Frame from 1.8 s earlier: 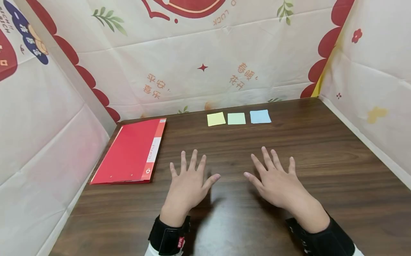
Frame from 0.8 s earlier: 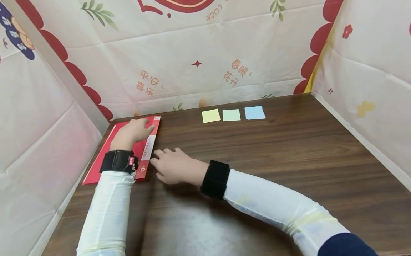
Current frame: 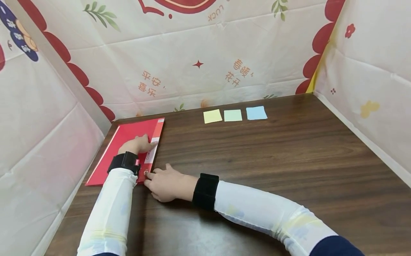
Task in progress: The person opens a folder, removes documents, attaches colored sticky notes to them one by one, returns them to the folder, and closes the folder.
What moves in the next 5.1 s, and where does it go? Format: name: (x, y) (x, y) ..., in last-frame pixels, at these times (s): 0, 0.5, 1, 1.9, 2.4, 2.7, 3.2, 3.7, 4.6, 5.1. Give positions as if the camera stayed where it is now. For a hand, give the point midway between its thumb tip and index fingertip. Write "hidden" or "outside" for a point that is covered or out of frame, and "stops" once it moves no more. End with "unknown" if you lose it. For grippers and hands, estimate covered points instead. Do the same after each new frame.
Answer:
red clip folder: (128, 150) (146, 164) (198, 178) (232, 183) (233, 176) (233, 176) (234, 175) (234, 169) (197, 175) (200, 174)
left hand: (158, 140) (176, 155) (225, 196) (224, 191) unknown
right hand: (156, 190) (177, 174) (218, 162) (255, 184) (259, 186) (259, 185) (269, 177) (270, 168) (269, 185) (271, 185)

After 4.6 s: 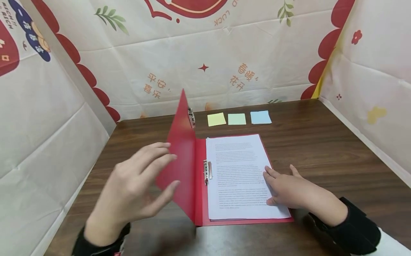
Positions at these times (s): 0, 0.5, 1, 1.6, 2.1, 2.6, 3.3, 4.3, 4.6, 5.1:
left hand: (182, 167) (157, 180) (169, 200) (211, 188) (217, 191) stops
right hand: (272, 189) (275, 189) (275, 190) (275, 190) (274, 190) (251, 166) (219, 178) (215, 176) (211, 166) (214, 150)

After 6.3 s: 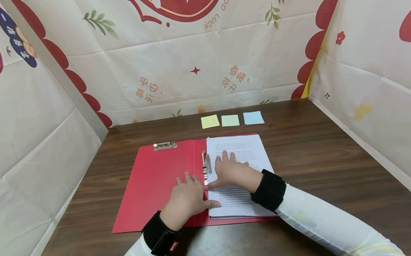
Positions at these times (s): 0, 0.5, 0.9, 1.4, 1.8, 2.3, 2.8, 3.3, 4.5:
red clip folder: (199, 178) (199, 178) (200, 179) (173, 171) (130, 154) (100, 149) (101, 146) stops
stack of printed white documents: (241, 174) (242, 174) (243, 174) (262, 174) (267, 175) (262, 178) (250, 180) (246, 180) (236, 180)
left hand: (213, 192) (145, 194) (136, 205) (105, 178) (72, 150) (55, 137) (56, 124) (113, 132) (222, 177)
right hand: (219, 173) (220, 173) (221, 173) (240, 171) (244, 173) (240, 174) (237, 175) (236, 173) (247, 174)

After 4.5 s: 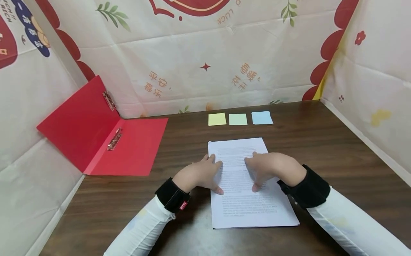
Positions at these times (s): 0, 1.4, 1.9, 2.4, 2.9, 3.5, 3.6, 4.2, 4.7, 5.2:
green sticky note pad: (238, 119) (237, 123) (235, 115) (233, 145) (230, 147) (227, 146) (227, 145) (225, 144) (226, 151) (229, 155)
left hand: (229, 177) (230, 172) (229, 171) (230, 138) (239, 139) (235, 137) (235, 137) (234, 138) (231, 140) (235, 144)
right hand: (255, 175) (244, 119) (244, 108) (240, 135) (235, 139) (232, 150) (232, 151) (235, 146) (236, 147) (238, 144)

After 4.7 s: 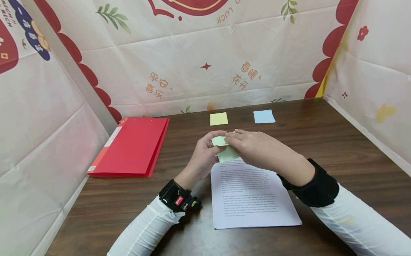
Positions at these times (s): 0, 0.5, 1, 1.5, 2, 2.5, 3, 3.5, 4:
green sticky note pad: (227, 151) (231, 155) (233, 156) (233, 157) (220, 144) (211, 135) (214, 137) (217, 140) (218, 141)
single green sticky note: (222, 141) (227, 143) (230, 142) (232, 141) (239, 131) (241, 177) (243, 183) stops
left hand: (232, 140) (236, 144) (239, 147) (240, 150) (226, 137) (216, 127) (218, 129) (221, 131) (223, 133)
right hand: (238, 147) (240, 144) (243, 147) (244, 146) (252, 138) (255, 177) (252, 188) (245, 190) (244, 188)

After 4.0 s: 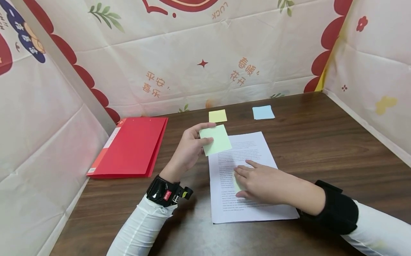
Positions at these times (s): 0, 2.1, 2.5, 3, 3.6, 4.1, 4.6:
green sticky note pad: (216, 140) (321, 142) stops
left hand: (221, 131) (244, 183) (244, 185) stops
right hand: (243, 186) (299, 141) (244, 184) unknown

